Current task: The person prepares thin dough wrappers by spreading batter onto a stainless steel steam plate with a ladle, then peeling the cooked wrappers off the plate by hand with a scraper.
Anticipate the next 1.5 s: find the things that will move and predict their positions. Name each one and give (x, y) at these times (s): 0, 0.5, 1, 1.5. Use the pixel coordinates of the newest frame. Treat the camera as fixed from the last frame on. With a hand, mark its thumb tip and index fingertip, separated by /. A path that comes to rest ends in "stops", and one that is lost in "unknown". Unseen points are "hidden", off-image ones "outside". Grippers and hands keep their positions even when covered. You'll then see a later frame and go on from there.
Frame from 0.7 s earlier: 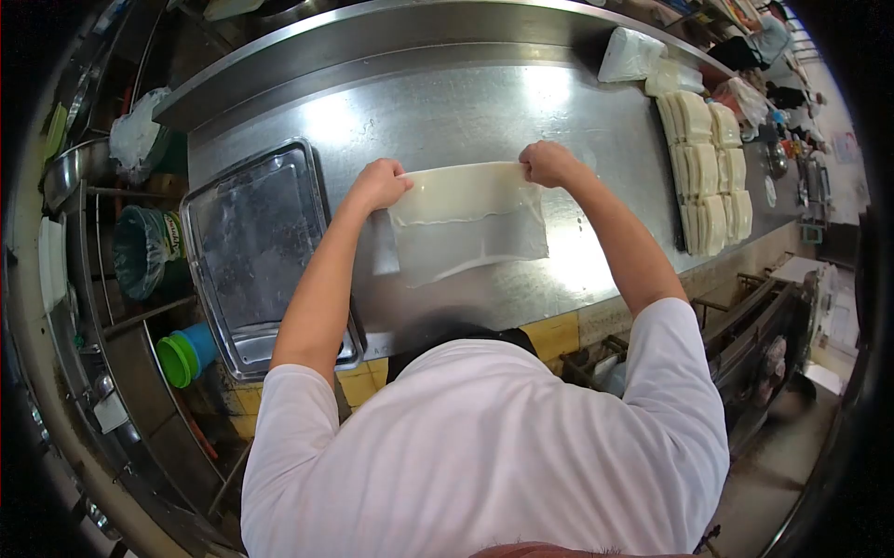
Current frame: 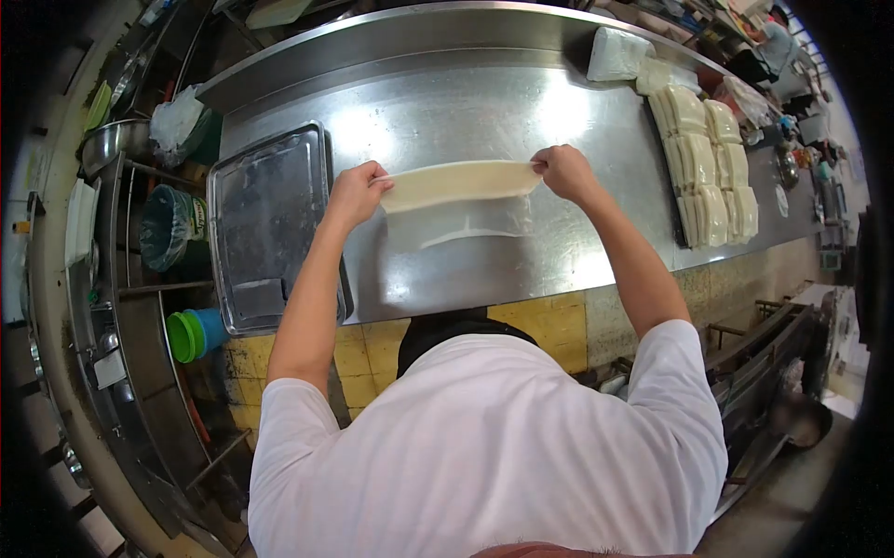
pale dough wrapper stack in clear plastic: (461, 186) (464, 235) stops
left hand: (387, 181)/(381, 181) (386, 267)/(387, 256) (377, 232)/(372, 223) (403, 225)/(396, 231)
right hand: (540, 166)/(537, 164) (544, 251)/(537, 242) (401, 219)/(402, 209) (441, 221)/(442, 211)

